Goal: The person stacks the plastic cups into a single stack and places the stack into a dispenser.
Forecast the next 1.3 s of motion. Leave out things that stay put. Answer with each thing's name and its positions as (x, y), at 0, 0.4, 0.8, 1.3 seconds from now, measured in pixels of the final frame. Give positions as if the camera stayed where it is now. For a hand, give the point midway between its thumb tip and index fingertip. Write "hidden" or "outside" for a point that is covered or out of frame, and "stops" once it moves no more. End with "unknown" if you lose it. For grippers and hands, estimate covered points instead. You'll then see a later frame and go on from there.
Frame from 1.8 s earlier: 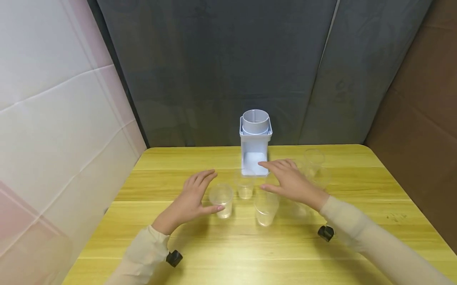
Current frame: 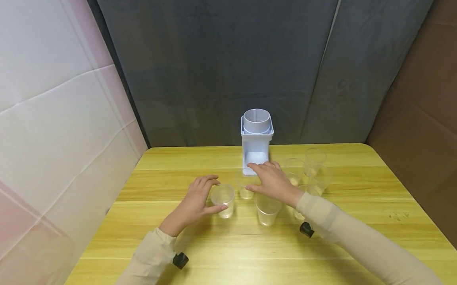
clear plastic cup: (246, 185) (247, 185) (248, 183) (254, 171)
right hand: (237, 176) (236, 176) (236, 175) (241, 164)

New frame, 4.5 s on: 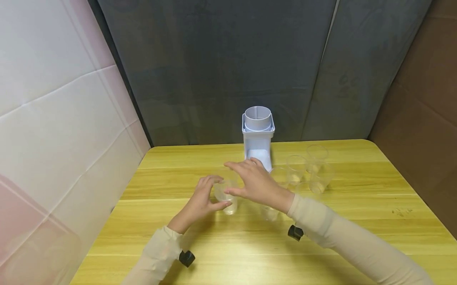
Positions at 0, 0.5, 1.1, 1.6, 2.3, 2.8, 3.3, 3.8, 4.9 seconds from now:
right hand: (215, 178) (215, 183) (216, 187) (216, 188) (227, 176) (252, 165) (276, 159) (295, 159) (312, 167)

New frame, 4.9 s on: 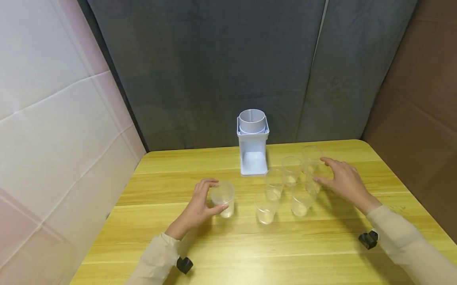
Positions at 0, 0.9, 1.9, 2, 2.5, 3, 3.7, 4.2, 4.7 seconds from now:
clear plastic cup: (316, 180) (316, 176) (319, 164) (319, 164) (318, 160) (316, 158) (301, 159) (286, 161) hidden
right hand: (307, 168) (307, 167) (310, 156) (309, 155) (309, 151) (306, 150) (290, 151) (274, 153) unknown

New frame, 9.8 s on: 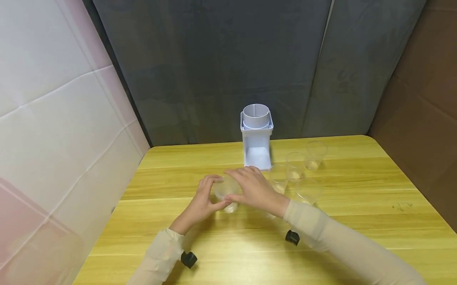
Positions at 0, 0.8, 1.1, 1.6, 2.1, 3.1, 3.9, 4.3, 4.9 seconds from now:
clear plastic cup: (315, 156) (315, 156) (315, 156) (315, 156) (315, 156) (315, 156) (316, 155) (316, 147) (313, 137)
right hand: (215, 184) (236, 168) (246, 163) (269, 151) (290, 144) (304, 146) (306, 144) (306, 138) (303, 129)

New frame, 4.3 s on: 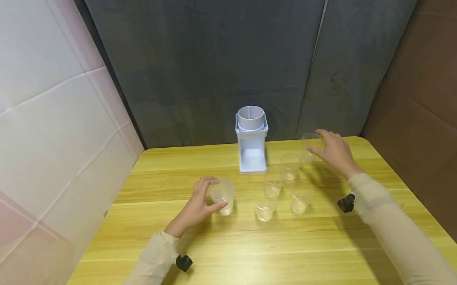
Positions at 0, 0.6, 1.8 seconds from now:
clear plastic cup: (310, 149) (307, 139) (275, 152)
right hand: (301, 140) (297, 130) (263, 144)

